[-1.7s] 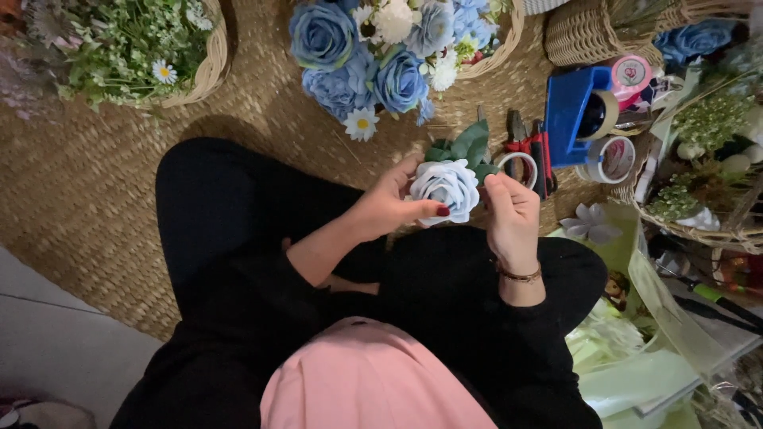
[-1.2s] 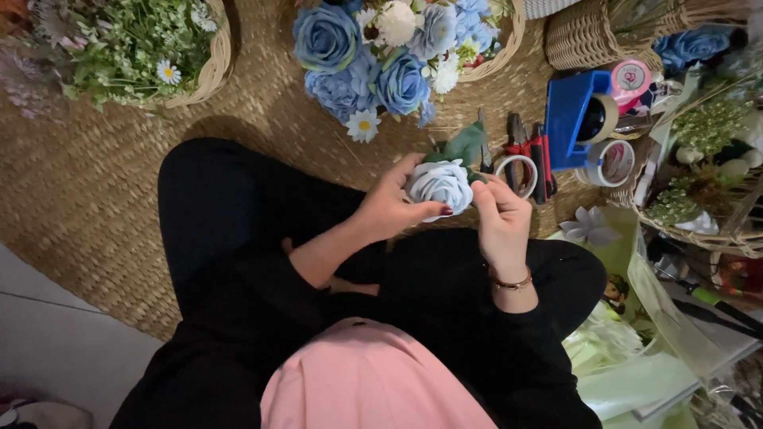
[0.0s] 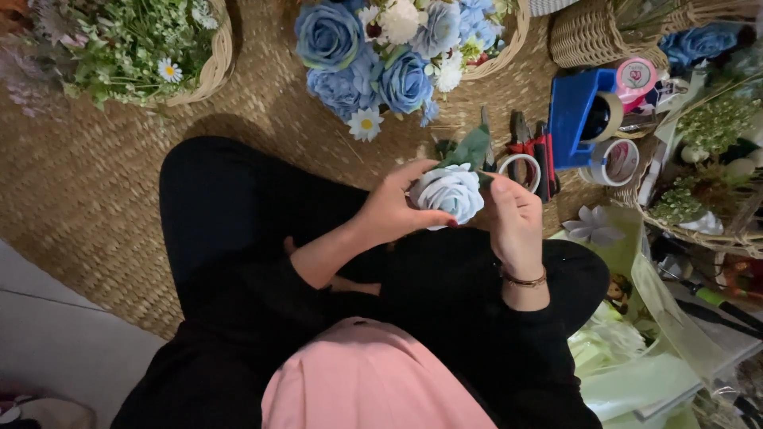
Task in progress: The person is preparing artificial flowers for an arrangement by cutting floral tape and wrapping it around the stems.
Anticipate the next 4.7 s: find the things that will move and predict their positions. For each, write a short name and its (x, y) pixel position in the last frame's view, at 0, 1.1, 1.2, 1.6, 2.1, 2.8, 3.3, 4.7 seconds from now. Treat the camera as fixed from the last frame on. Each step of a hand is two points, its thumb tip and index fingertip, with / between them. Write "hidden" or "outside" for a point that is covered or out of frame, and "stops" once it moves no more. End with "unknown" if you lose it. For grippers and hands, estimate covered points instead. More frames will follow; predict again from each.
pale blue artificial rose with leaves: (447, 193) (436, 215) (436, 217) (441, 221) (445, 203) (439, 195) (435, 181) (429, 192)
left hand: (455, 222)/(445, 166) (440, 189)/(438, 185) (437, 188)/(433, 187) (439, 187)/(438, 185) (429, 166)/(440, 175) (451, 220)/(438, 169) (448, 212)/(427, 135) (422, 200)/(417, 157)
right hand: (496, 178)/(474, 175) (456, 191)/(458, 197) (454, 193)/(456, 197) (452, 194)/(452, 199) (471, 187)/(464, 196) (443, 189)/(447, 186) (451, 197)/(459, 178) (448, 194)/(451, 191)

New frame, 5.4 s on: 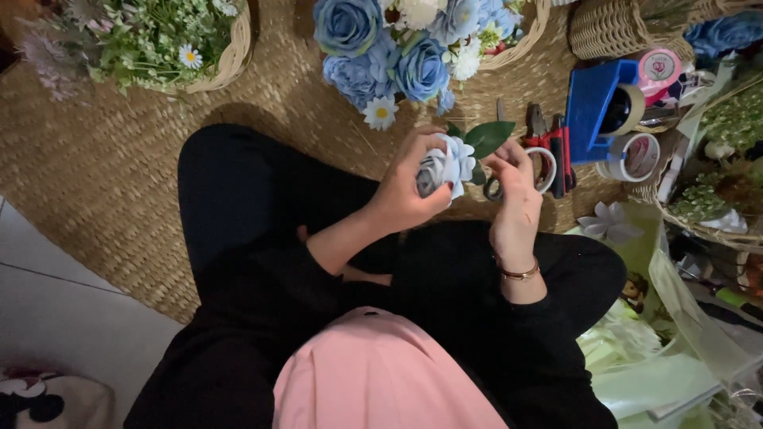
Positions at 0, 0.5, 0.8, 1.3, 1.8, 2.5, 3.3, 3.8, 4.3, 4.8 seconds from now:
pale blue artificial rose with leaves: (445, 167) (445, 166) (440, 167) (440, 166) (429, 166) (410, 152) (393, 140) stops
thin white tape roll: (535, 170) (535, 170) (535, 170) (535, 170) (533, 170) (528, 170) (586, 149) (540, 165) (487, 192) (446, 172)
left hand: (450, 182)/(446, 152) (466, 198)/(444, 125) (468, 198)/(437, 113) (471, 193)/(433, 107) (446, 185)/(426, 118) (403, 178)/(413, 159) (451, 213)/(461, 180) (450, 202)/(450, 179) (463, 171)/(466, 159) (444, 149)/(441, 147)
right hand: (509, 167)/(491, 153) (471, 177)/(467, 167) (470, 185)/(460, 164) (468, 184)/(455, 164) (550, 156)/(555, 136) (531, 171)/(533, 163) (563, 166)/(568, 167) (563, 161)/(549, 161) (521, 171)/(504, 183) (475, 176)/(473, 163)

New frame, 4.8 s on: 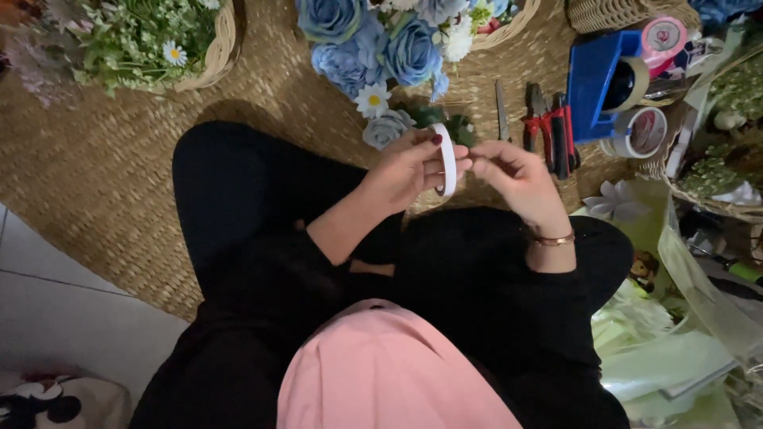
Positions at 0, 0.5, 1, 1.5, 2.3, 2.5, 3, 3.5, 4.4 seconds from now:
thin white tape roll: (444, 160) (453, 161) (438, 143) (433, 145) (449, 145) (463, 164) (439, 184) (422, 199) (413, 204)
black-handled scissors: (503, 129) (503, 129) (503, 129) (503, 129) (503, 129) (503, 129) (503, 129) (503, 136) (481, 232)
left hand: (441, 136)/(437, 134) (458, 154)/(452, 142) (458, 172)/(455, 154) (461, 171)/(456, 158) (460, 180)/(460, 157) (469, 186)/(461, 158) (441, 184)/(448, 176) (438, 187)/(445, 159) (435, 185)/(453, 157)
right hand: (473, 162)/(471, 148) (443, 203)/(435, 190) (456, 169)/(466, 160) (458, 167)/(469, 161) (480, 159)/(482, 162) (482, 179)/(485, 181) (508, 144)/(504, 136) (507, 168)/(516, 157) (491, 271)/(495, 234)

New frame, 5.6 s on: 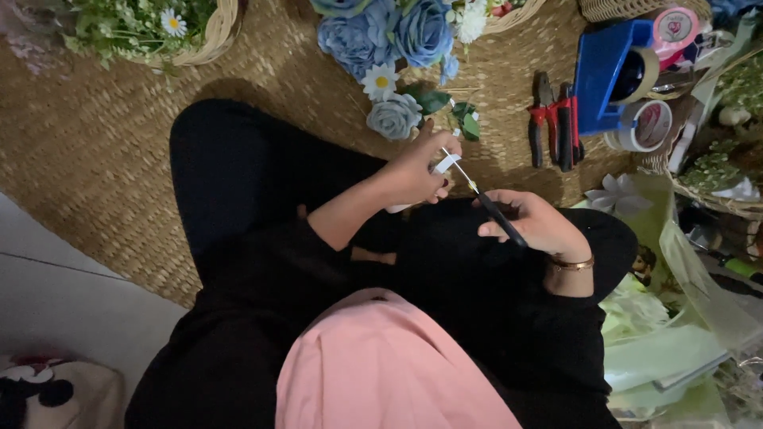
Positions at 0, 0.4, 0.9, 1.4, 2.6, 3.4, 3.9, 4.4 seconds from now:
thin white tape roll: (417, 191) (417, 192) (431, 172) (432, 174) (416, 164) (441, 157) (436, 189) (536, 139)
black-handled scissors: (482, 195) (483, 196) (492, 194) (482, 197) (482, 195) (511, 121) stops
left hand: (441, 174)/(458, 152) (439, 171)/(459, 148) (436, 155)/(452, 122) (444, 159)/(466, 122) (448, 167)/(479, 124) (450, 149)/(457, 102) (446, 156)/(428, 102) (425, 152)/(425, 137)
right hand: (475, 234)/(478, 204) (477, 230)/(480, 205) (483, 230)/(485, 198) (474, 235)/(476, 207) (475, 230)/(480, 202) (523, 152)/(529, 151) (456, 177)/(453, 138) (561, 130)/(554, 117)

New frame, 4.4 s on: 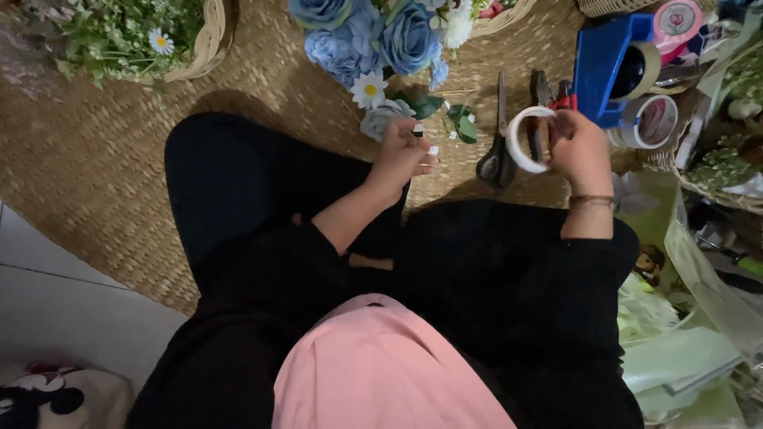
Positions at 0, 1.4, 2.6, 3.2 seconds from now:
pale blue artificial rose with leaves: (383, 119) (395, 121) (462, 148) (463, 147)
thin white tape roll: (533, 139) (506, 131) stops
left hand: (418, 157)/(419, 142) (399, 134)/(367, 108) (471, 183)/(458, 99) (464, 176)/(463, 104)
right hand: (560, 129)/(552, 116) (405, 130)/(438, 89) (517, 131)/(558, 86) (491, 152)/(486, 153)

